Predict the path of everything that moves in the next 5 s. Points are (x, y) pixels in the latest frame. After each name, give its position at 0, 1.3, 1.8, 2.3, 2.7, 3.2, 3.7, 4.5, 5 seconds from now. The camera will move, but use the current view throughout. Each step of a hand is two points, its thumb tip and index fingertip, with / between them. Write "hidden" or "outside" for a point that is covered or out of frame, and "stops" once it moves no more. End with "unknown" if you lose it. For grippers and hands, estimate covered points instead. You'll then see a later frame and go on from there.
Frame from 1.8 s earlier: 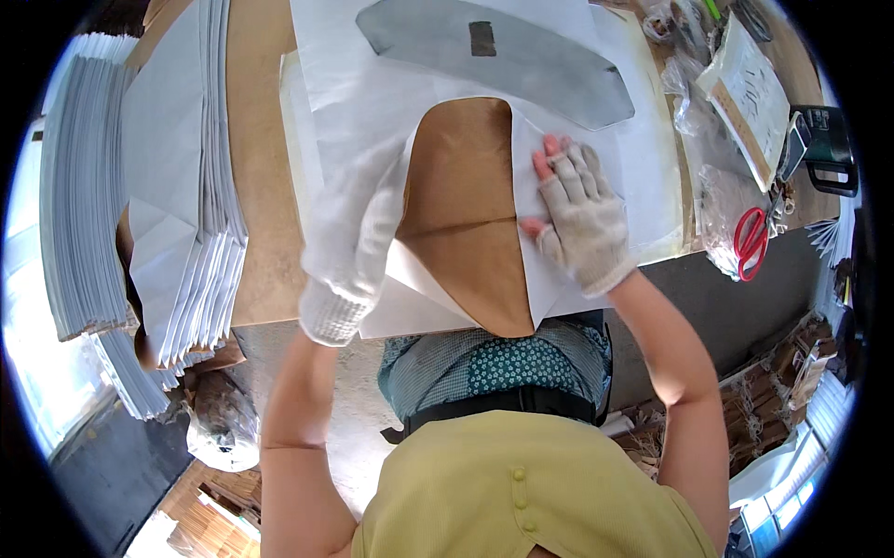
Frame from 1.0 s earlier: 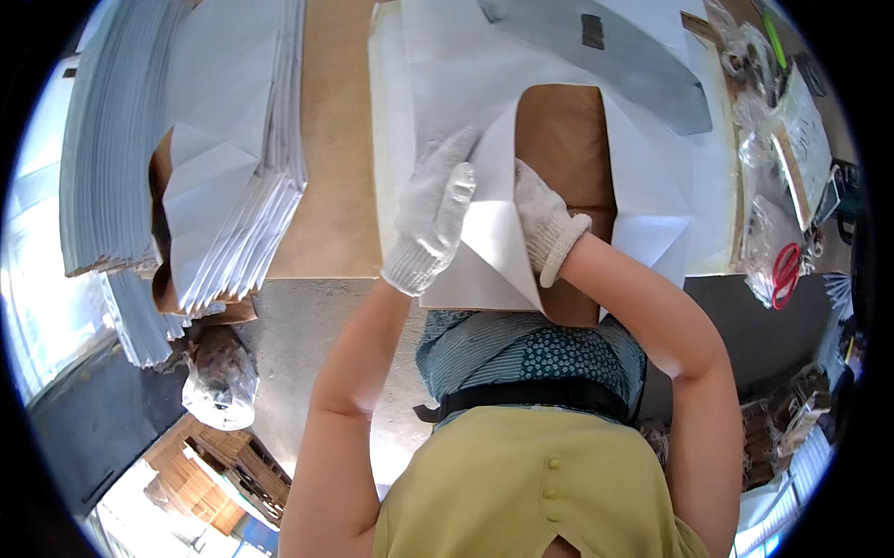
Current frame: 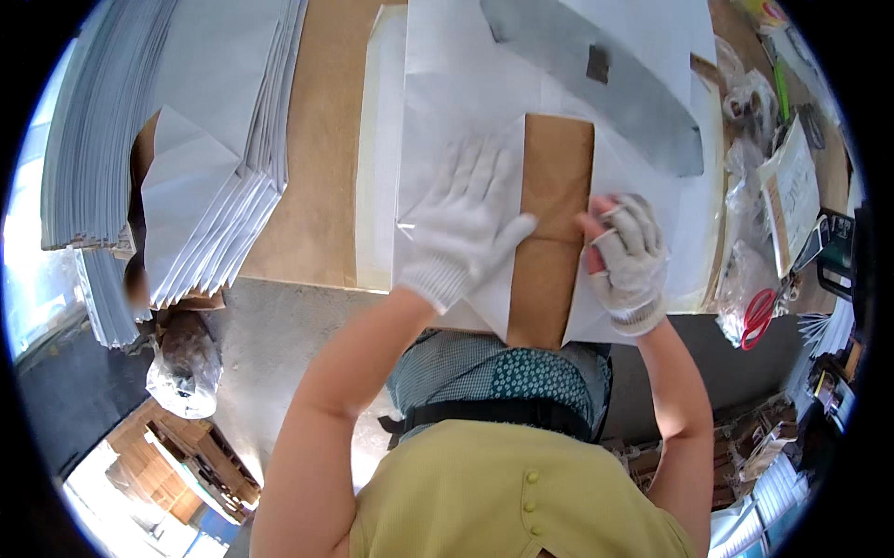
white paper bag with brown lining: (548, 146) (639, 101) stops
left hand: (526, 217)/(504, 144) (581, 208)/(562, 135) (581, 205)/(566, 134) (586, 204)/(570, 133) (583, 204)/(564, 132) (586, 205)/(567, 133) (590, 204)/(576, 131) stops

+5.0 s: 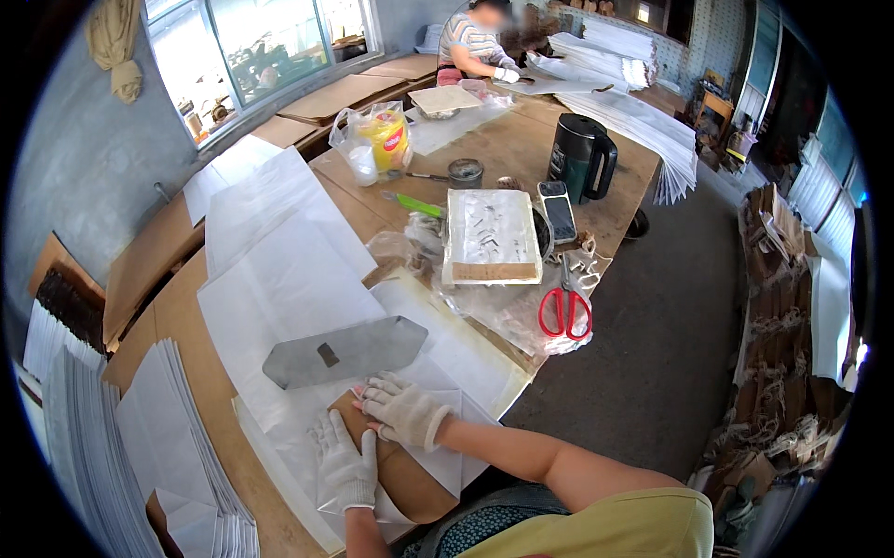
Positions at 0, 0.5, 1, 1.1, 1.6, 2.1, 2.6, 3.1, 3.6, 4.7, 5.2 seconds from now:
right hand: (374, 426)/(358, 400) (373, 424)/(359, 398) (373, 424)/(358, 398) (373, 425)/(359, 399) (373, 424)/(358, 398) (372, 426)/(356, 400) (371, 426)/(355, 400) (371, 426)/(356, 400) (374, 398)/(364, 370) (390, 370)/(395, 334) (390, 370)/(396, 333)

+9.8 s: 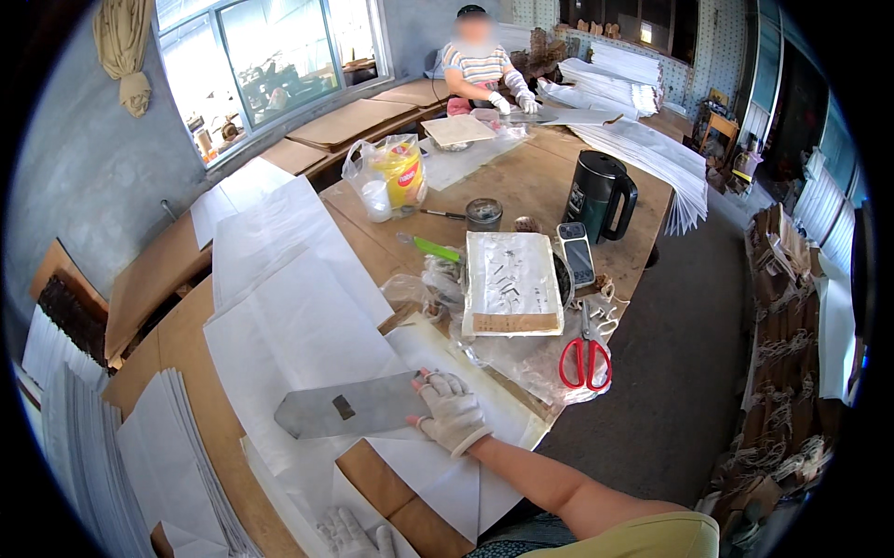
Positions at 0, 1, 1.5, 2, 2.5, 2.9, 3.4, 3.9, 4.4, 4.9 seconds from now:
grey metal template plate: (355, 406) (359, 413) (370, 408) (395, 523) (386, 517) (393, 510) (390, 507) (421, 472) stops
white paper bag with brown lining: (335, 424) (335, 424) (335, 424) (335, 424) (335, 424) (335, 424) (361, 488) (357, 480) (337, 476) (336, 428)
left hand: (382, 530)/(340, 508) (385, 539)/(346, 518) (381, 552)/(343, 536) outside/(341, 553) outside/(344, 557) (387, 551)/(381, 547) (379, 537)/(367, 526) (366, 511)/(358, 501) (388, 528)/(385, 516) (383, 511)/(362, 497)
right hand: (413, 418)/(418, 383) (416, 425)/(423, 389) (450, 398)/(454, 373) (465, 460)/(459, 450) (442, 463)/(443, 447) (441, 459)/(430, 445) (455, 487)/(432, 470) (449, 478)/(407, 445) (413, 491)/(394, 474) (388, 498)/(374, 479)

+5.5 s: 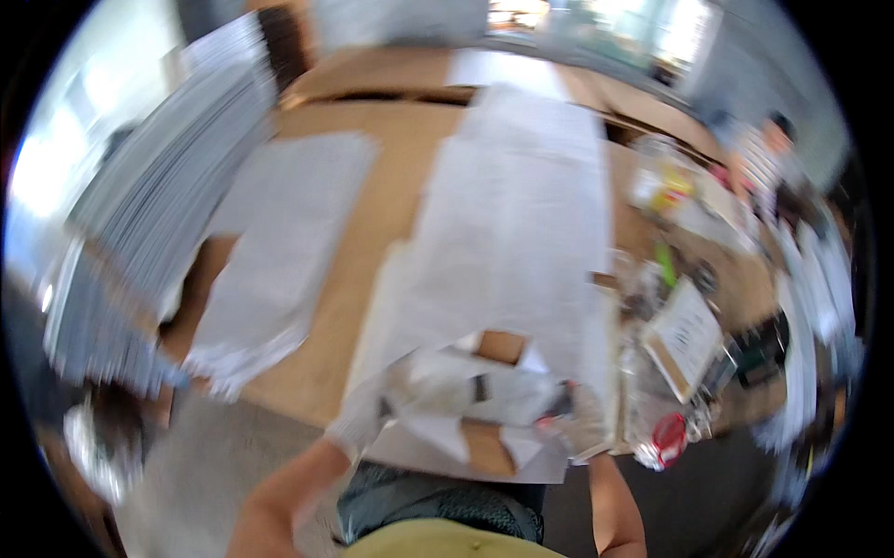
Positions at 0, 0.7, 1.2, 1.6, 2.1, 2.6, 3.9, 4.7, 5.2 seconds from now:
grey metal template plate: (486, 389) (549, 243) stops
white paper bag with brown lining: (496, 307) (233, 258) (317, 191) stops
white paper bag with brown lining: hidden (485, 318) (501, 302) (501, 300) (496, 308) (526, 202) (518, 297) (519, 276) (518, 287)
left hand: (393, 387)/(402, 389) (152, 276)/(152, 284) (256, 334)/(251, 324) (391, 378)/(385, 357) (406, 392)/(402, 383) (456, 212)/(448, 209) (407, 385)/(399, 369) (418, 368)/(406, 347) (425, 362)/(415, 344)
right hand: (547, 415)/(563, 386) (600, 376)/(611, 355) (575, 433)/(581, 433) (576, 446)/(579, 439) (566, 449)/(577, 438) (597, 272)/(604, 275) (573, 457)/(592, 444) (566, 453)/(605, 397) (569, 460)/(600, 417)

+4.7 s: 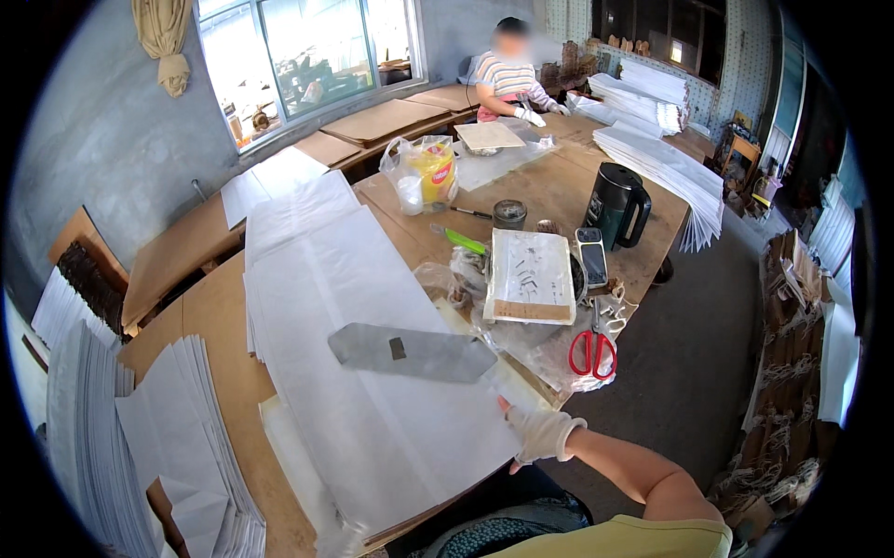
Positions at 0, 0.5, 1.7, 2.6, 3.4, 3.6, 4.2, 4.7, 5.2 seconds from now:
white paper bag with brown lining: (370, 356) (376, 365) (365, 371) (371, 370) (369, 376) (385, 376) (378, 403) (378, 399) (377, 394)
left hand: (345, 492)/(330, 481) (345, 485)/(333, 474) (326, 490)/(296, 471) (338, 490)/(303, 466) (331, 488)/(305, 473) (341, 488)/(319, 472) (340, 512)/(345, 497) (333, 476)/(340, 486) (355, 450)/(337, 440)
right hand: (510, 464)/(505, 395) (513, 470)/(517, 412) (449, 387)/(458, 359) (444, 404)/(450, 372) (443, 408)/(447, 378) (468, 416)/(465, 389) (530, 463)/(506, 448) (478, 371)/(478, 364) (450, 366)/(461, 360)

